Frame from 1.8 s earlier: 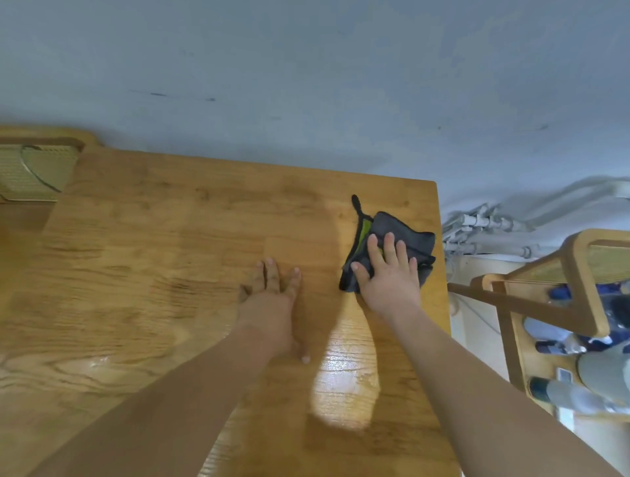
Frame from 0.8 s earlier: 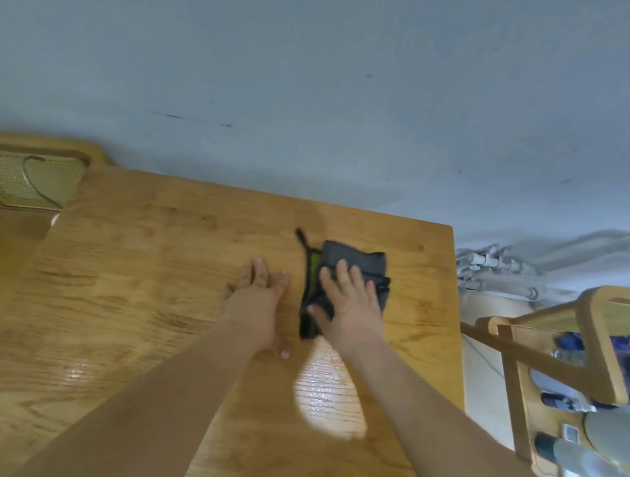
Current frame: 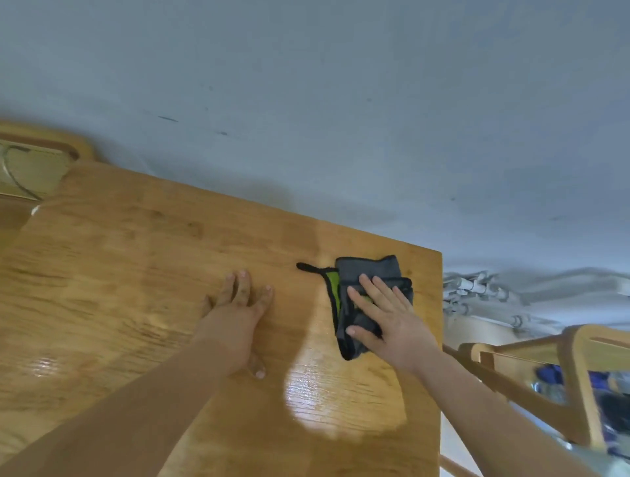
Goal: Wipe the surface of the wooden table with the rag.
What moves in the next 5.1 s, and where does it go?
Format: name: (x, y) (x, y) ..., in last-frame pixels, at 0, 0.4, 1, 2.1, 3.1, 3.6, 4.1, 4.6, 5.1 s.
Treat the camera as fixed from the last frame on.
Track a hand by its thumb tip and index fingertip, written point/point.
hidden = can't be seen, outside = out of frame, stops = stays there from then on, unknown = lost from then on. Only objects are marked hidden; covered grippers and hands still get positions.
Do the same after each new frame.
gray and green rag: (368, 300) (414, 268) (369, 269) (384, 362) outside outside outside (300, 475) outside
left hand: (262, 373)/(268, 279) (264, 373)/(267, 280) (264, 370)/(268, 279) (240, 437)/(249, 372) outside outside (293, 445)/(296, 418) outside outside
right hand: (351, 327)/(351, 288) (388, 273)/(406, 253) (346, 285)/(356, 252) (347, 363)/(376, 335) outside/(335, 471) outside (349, 432)/(358, 431) outside outside

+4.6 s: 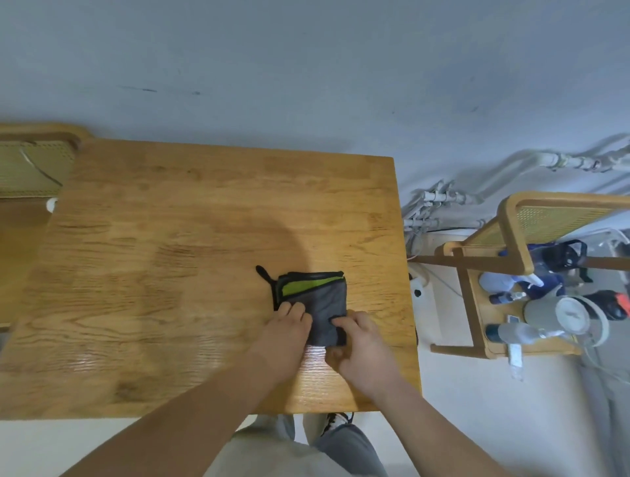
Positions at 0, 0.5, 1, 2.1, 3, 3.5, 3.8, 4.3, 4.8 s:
gray and green rag: (311, 307) (368, 379) (341, 344) (369, 361) (360, 312) (370, 249) (362, 217) (374, 181) (329, 155)
left hand: (294, 339)/(306, 320) (344, 328)/(360, 330) (364, 376)/(370, 341) (399, 398)/(400, 364) (373, 338)/(379, 314) (373, 271)/(387, 258) (374, 240)/(385, 231) (384, 197)/(395, 192) (337, 167)/(343, 155)
right hand: (334, 351)/(333, 321) (390, 365)/(395, 348) (399, 378)/(395, 352) (432, 365)/(427, 355) (442, 325)/(435, 305) (421, 260)/(417, 252) (402, 228)/(405, 227) (381, 238)/(395, 228) (383, 237)/(404, 220)

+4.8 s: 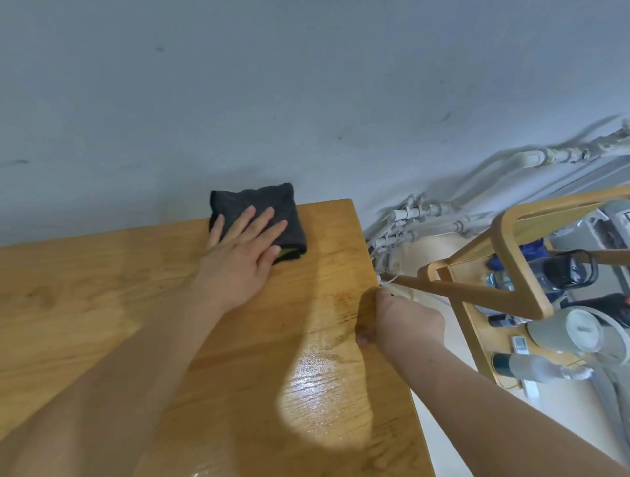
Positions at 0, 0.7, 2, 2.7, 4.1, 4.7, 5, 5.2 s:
gray and green rag: (258, 224) (283, 363) outside outside (130, 461) (218, 286) (257, 267) (233, 246)
left hand: (273, 243)/(279, 218) (296, 394)/(309, 358) outside outside outside/(158, 467) (214, 318)/(239, 289) (266, 297)/(284, 268) (235, 271)/(255, 245)
right hand: (361, 331)/(384, 294) (428, 424)/(419, 428) outside outside (237, 413)/(235, 321) (280, 378)/(305, 272) (282, 377)/(307, 283) (283, 373)/(307, 272)

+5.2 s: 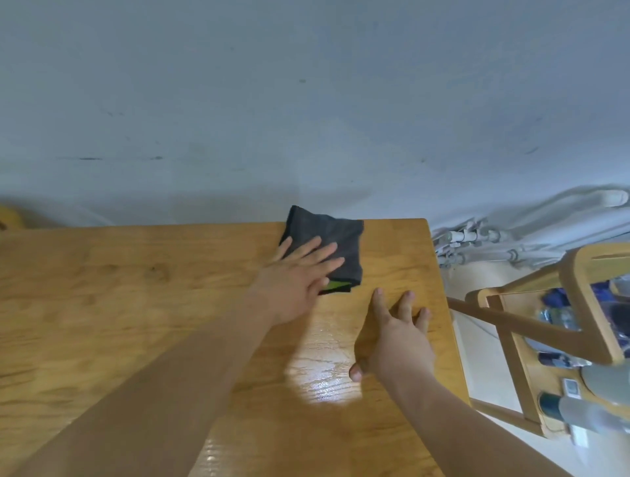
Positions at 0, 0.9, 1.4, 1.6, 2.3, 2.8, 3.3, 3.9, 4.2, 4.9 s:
gray and green rag: (322, 251) (207, 321) (275, 445) outside outside outside (41, 471) (47, 462) outside (1, 408)
left hand: (323, 273)/(341, 252) (223, 352)/(227, 318) outside/(290, 466) outside outside outside outside/(76, 447) outside/(69, 450) outside outside/(35, 421)
right hand: (355, 372)/(383, 282) (354, 377)/(383, 287) (338, 462)/(334, 402) outside/(255, 465) outside outside/(189, 452) outside/(204, 458) outside/(175, 426) outside/(40, 412) (105, 407)/(141, 307)

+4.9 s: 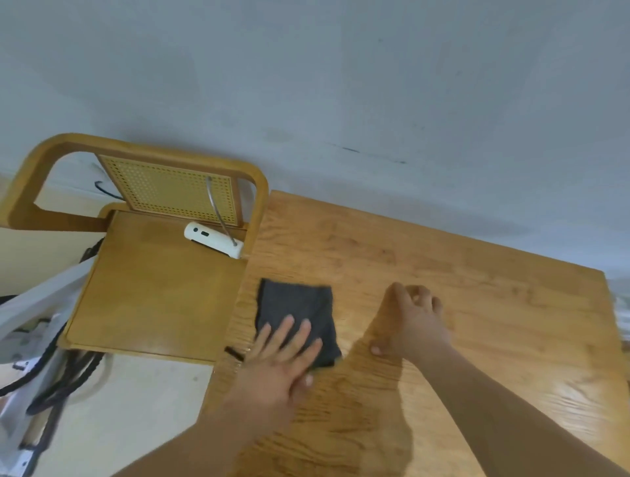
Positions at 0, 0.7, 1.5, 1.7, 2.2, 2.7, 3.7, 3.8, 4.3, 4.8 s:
gray and green rag: (296, 325) (414, 260) (389, 231) (322, 229) (263, 276) (294, 194) (341, 204) (355, 208) (299, 193) (386, 214)
left hand: (308, 375)/(317, 341) (406, 289)/(428, 273) (387, 253)/(402, 234) (329, 258)/(336, 233) (272, 313)/(281, 287) (299, 206)/(307, 187) (354, 209)/(355, 205) (366, 216)/(373, 205) (312, 196)/(316, 191) (406, 219)/(397, 218)
right hand: (369, 347)/(396, 279) (415, 337)/(445, 273) (413, 338)/(460, 271) (415, 337)/(441, 256) (334, 302)/(353, 229) (347, 295)/(358, 228) (348, 295)/(360, 226) (348, 295)/(362, 226) (349, 297)/(360, 230) (471, 288)/(480, 241)

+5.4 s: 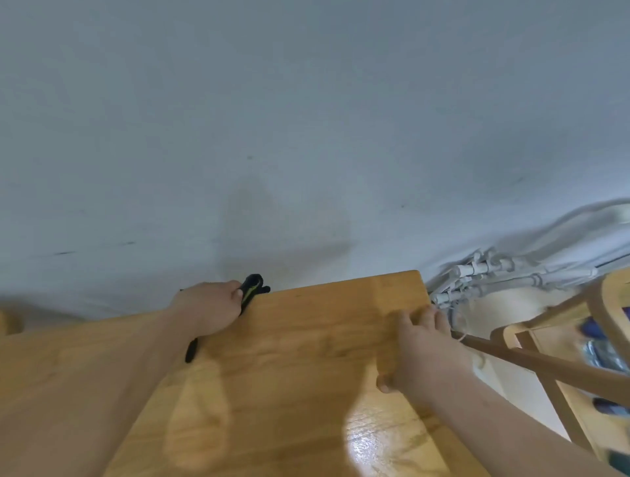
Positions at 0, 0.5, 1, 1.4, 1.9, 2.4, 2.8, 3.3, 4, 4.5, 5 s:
gray and green rag: (224, 297) (414, 272) (492, 418) (466, 409) (445, 344) outside outside outside outside outside outside
left hand: (239, 288)/(238, 300) (421, 270)/(423, 264) (504, 467)/(496, 451) (420, 468)/(409, 365) (412, 473)/(407, 367) outside outside outside outside outside outside
right hand: (379, 380)/(396, 301) (391, 381)/(417, 302) (533, 421)/(505, 409) (472, 416)/(465, 403) (448, 354)/(445, 354) outside outside outside outside outside outside

